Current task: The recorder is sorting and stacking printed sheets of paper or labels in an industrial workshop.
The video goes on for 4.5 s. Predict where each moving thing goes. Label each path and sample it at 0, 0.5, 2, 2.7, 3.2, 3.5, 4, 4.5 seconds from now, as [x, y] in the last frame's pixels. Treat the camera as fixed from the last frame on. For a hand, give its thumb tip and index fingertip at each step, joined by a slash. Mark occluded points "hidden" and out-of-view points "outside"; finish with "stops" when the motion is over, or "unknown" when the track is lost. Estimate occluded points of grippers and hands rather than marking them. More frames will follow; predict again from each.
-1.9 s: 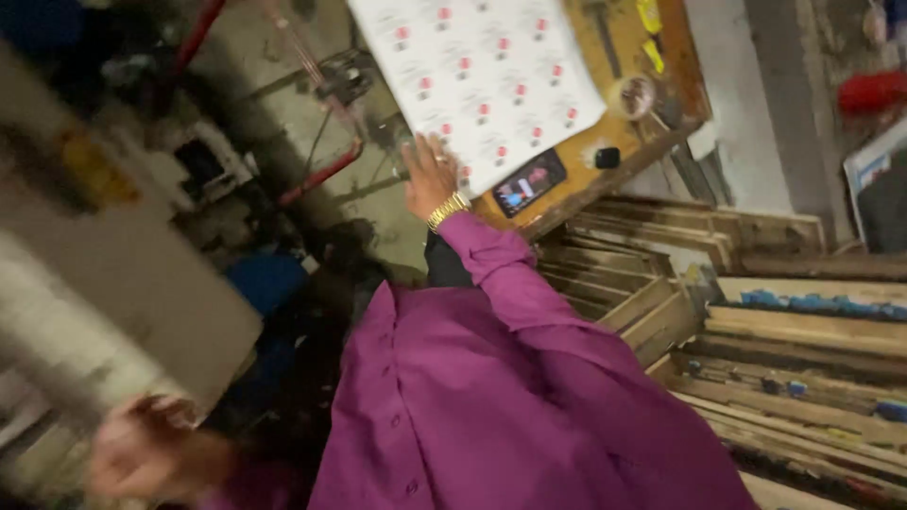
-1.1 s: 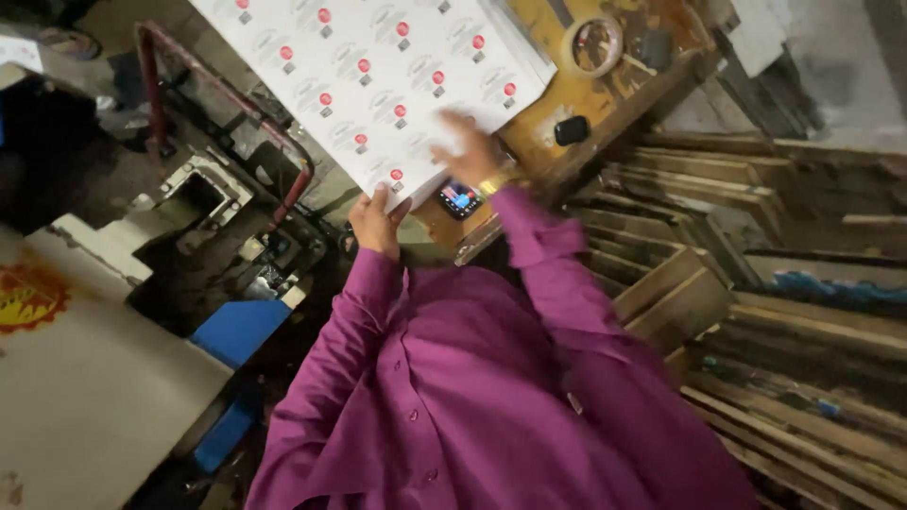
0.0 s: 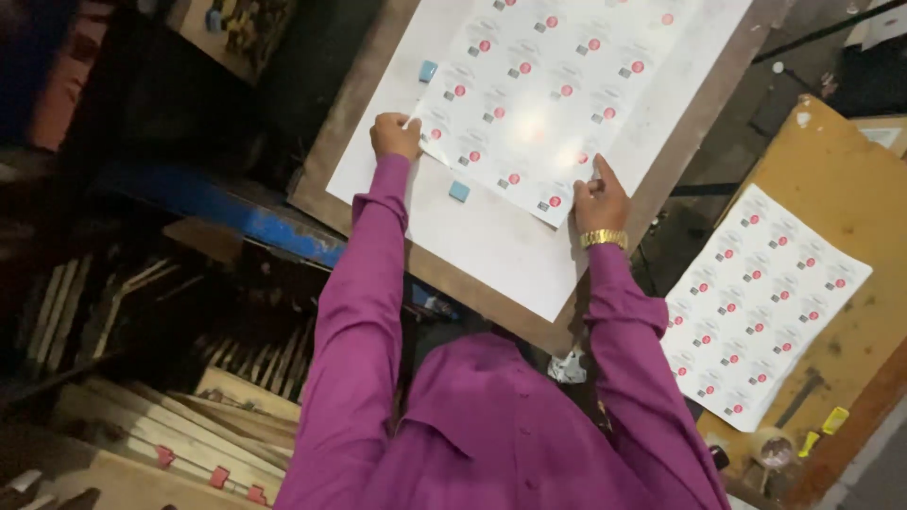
printed label sheet: [755, 305] [755, 305] [601, 120] [452, 60] hidden hidden hidden hidden
printed label sheet: hidden hidden [726, 281] [726, 281] [726, 281] [726, 281] [712, 271] [589, 116]
left hand: [416, 124]/[409, 126] [383, 150]/[391, 155] [497, 181]/[500, 185] [347, 105]/[343, 104] [559, 290]/[558, 292] [581, 319]/[580, 320] [653, 289]/[648, 294] [467, 172]/[478, 180]
right hand: [578, 185]/[598, 157] [608, 252]/[620, 232] [642, 244]/[644, 220] [524, 174]/[531, 141] [606, 305]/[647, 288] [608, 307]/[627, 283] [691, 367]/[713, 364] [640, 227]/[650, 199]

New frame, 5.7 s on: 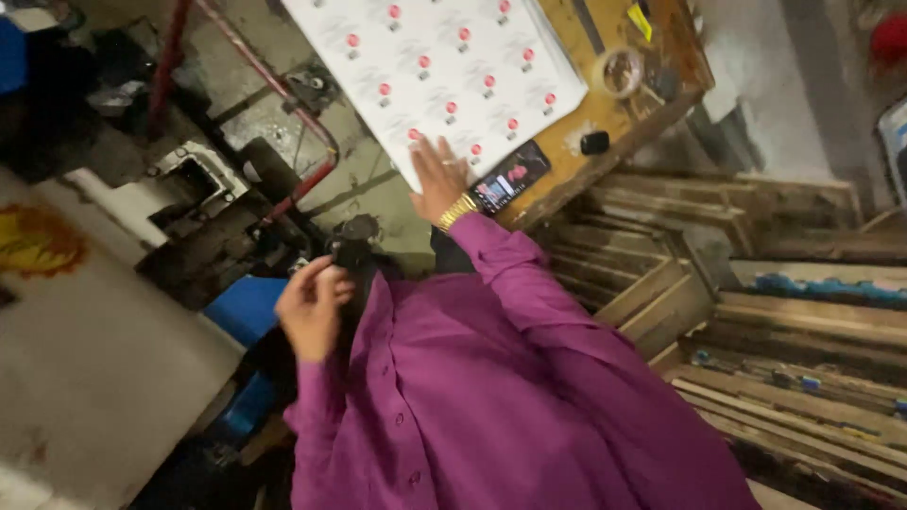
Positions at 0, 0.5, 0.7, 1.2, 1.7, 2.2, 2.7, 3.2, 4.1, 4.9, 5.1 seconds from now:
printed label sheet: [437, 50] [429, 31] [415, 38] [193, 149] [45, 202] hidden hidden hidden hidden hidden hidden
printed label sheet: hidden hidden hidden [426, 44] [426, 44] [426, 44] [426, 44] [401, 56] [37, 195] hidden hidden
left hand: [328, 276]/[325, 263] [416, 184]/[413, 178] [397, 175]/[400, 172] [202, 290]/[216, 283] [121, 306]/[122, 313] [66, 463]/[76, 450] [414, 251]/[411, 244] [400, 182]/[400, 179] [94, 319]/[97, 326] [281, 315]/[281, 303] [386, 247]/[390, 237]
right hand: [414, 192]/[415, 145] [485, 101]/[534, 53] [501, 119]/[539, 62] [378, 151]/[358, 132] [200, 221]/[179, 200] [320, 198]/[298, 168] [399, 203]/[395, 152] [510, 127]/[520, 101] [182, 229]/[154, 199] [397, 201]/[403, 149] [392, 195]/[390, 145]

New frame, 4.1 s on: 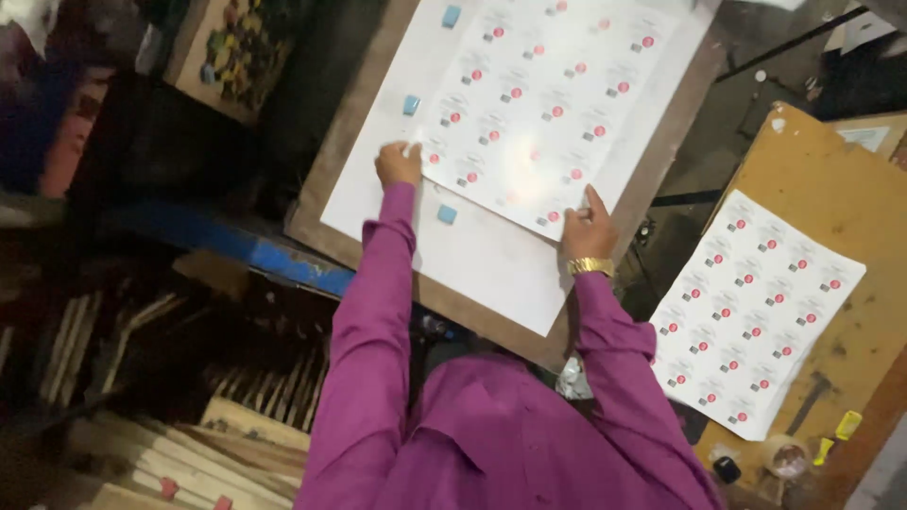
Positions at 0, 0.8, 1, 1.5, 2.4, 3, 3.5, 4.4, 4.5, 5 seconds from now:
printed label sheet: [751, 315] [751, 315] [751, 315] [745, 296] [576, 102] hidden hidden hidden hidden hidden
printed label sheet: hidden hidden hidden hidden [762, 307] [762, 307] [762, 307] [683, 241] [664, 190] [522, 87]
left hand: [419, 145]/[407, 147] [581, 334]/[581, 325] [592, 356]/[598, 355] [640, 321]/[637, 320] [450, 164]/[441, 169] [386, 169]/[388, 148] [590, 364]/[593, 349] [635, 298]/[633, 299] [572, 261]/[574, 264] [402, 140]/[395, 141]
right hand: [575, 212]/[592, 186] [624, 344]/[671, 333] [631, 340]/[669, 321] [703, 400]/[729, 402] [618, 211]/[627, 187] [620, 275]/[641, 251] [624, 340]/[652, 318] [676, 330]/[681, 304] [674, 301]/[676, 274] [550, 192]/[566, 165]

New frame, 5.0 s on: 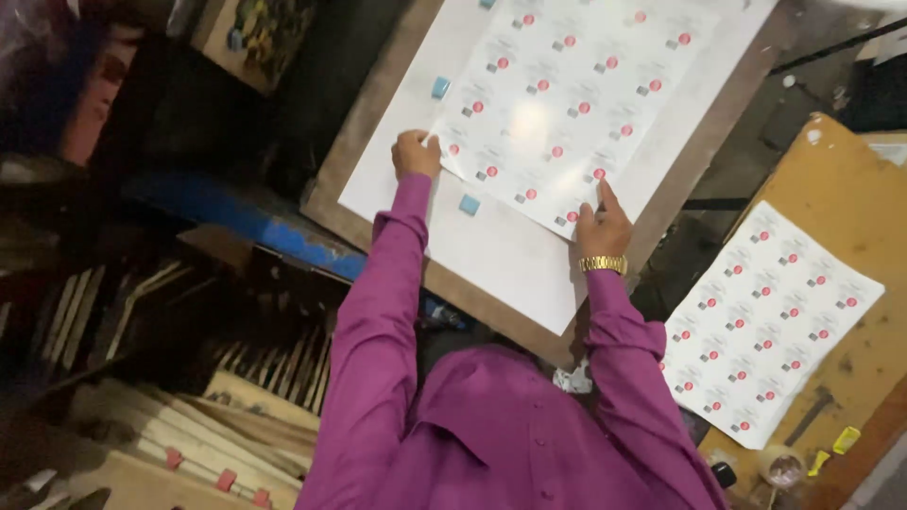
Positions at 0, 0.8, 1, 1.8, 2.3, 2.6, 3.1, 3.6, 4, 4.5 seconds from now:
printed label sheet: [765, 323] [765, 323] [765, 323] [740, 280] [597, 96] [545, 92] hidden hidden hidden hidden
printed label sheet: hidden hidden hidden [771, 328] [771, 328] [771, 328] [771, 328] [771, 328] [753, 309] [662, 176]
left hand: [433, 140]/[425, 141] [633, 382]/[639, 369] [617, 379]/[616, 378] [677, 332]/[672, 332] [458, 154]/[449, 157] [412, 137]/[404, 143] [526, 324]/[529, 320] [613, 362]/[612, 359] [673, 329]/[670, 331] [568, 240]/[567, 242]
right hand: [587, 210]/[606, 183] [643, 353]/[681, 340] [638, 356]/[663, 334] [685, 376]/[694, 349] [625, 220]/[659, 181] [583, 206]/[628, 168] [638, 330]/[685, 319] [642, 340]/[675, 324] [711, 401]/[732, 401] [699, 294]/[705, 265]

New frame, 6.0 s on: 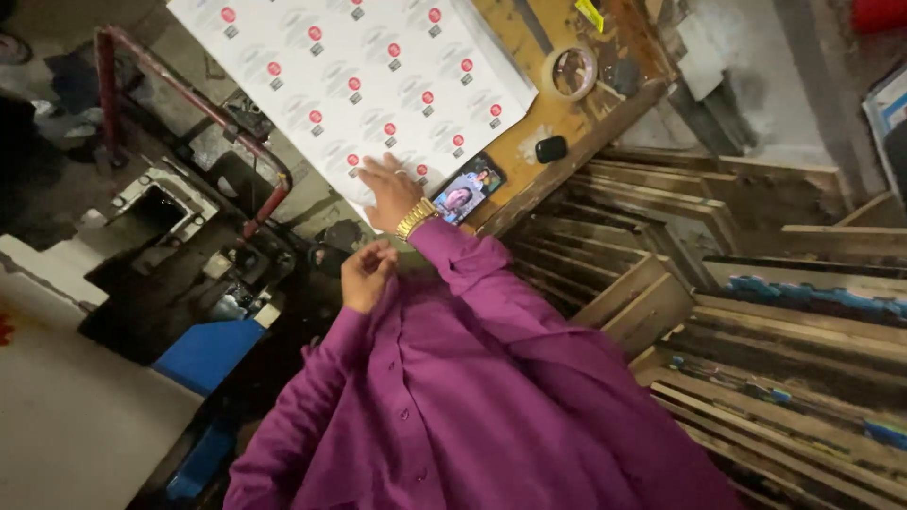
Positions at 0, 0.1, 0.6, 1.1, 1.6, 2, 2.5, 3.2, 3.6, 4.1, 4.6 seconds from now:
printed label sheet: [357, 74] [357, 74] [335, 83] [14, 259] outside hidden hidden hidden hidden hidden hidden
printed label sheet: hidden hidden [360, 69] [360, 69] [360, 69] [360, 69] [360, 69] [258, 121] [37, 246] [12, 318] hidden
left hand: [392, 255]/[390, 246] [395, 237]/[392, 229] [316, 222]/[321, 213] [117, 366]/[144, 353] [134, 362]/[127, 374] [106, 466]/[124, 453] [381, 243]/[383, 239] [258, 271]/[268, 260] [115, 361]/[138, 356] [114, 393]/[118, 395] [247, 359]/[254, 349]
right hand: [370, 209]/[361, 168] [370, 202]/[365, 159] [475, 146]/[472, 124] [223, 199]/[195, 184] [155, 290]/[128, 286] [355, 207]/[347, 164] [374, 216]/[373, 200] [415, 156]/[405, 133] [195, 220]/[172, 205] [112, 321]/[88, 323] [364, 216]/[359, 172]

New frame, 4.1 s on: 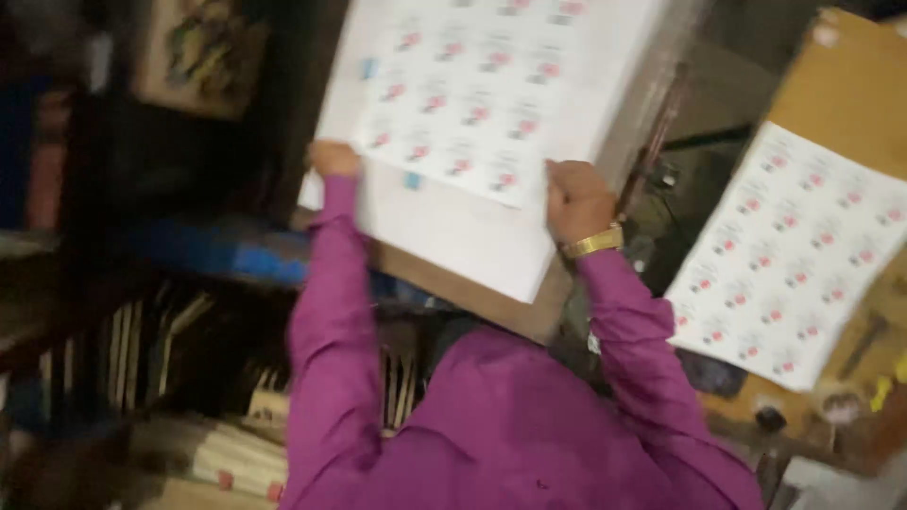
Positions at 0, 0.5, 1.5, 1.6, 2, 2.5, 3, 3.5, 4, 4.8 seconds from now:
printed label sheet: [791, 255] [791, 255] [717, 235] [694, 201] [579, 89] [481, 56] hidden hidden hidden hidden
printed label sheet: hidden hidden [808, 275] [808, 275] [808, 275] [808, 275] [808, 275] [801, 275] [815, 241] [500, 63]
left hand: [342, 147]/[338, 151] [597, 312]/[596, 310] [702, 304]/[700, 300] [677, 297]/[672, 293] [456, 169]/[453, 177] [360, 148]/[346, 150] [585, 326]/[589, 320] [636, 303]/[635, 306] [721, 277]/[721, 263] [384, 131]/[380, 135]
right hand: [562, 181]/[556, 164] [660, 309]/[700, 290] [711, 342]/[729, 319] [702, 321]/[714, 292] [645, 201]/[645, 168] [560, 190]/[564, 156] [642, 312]/[690, 295] [672, 306]/[701, 291] [721, 334]/[728, 309] [552, 168]/[577, 130]

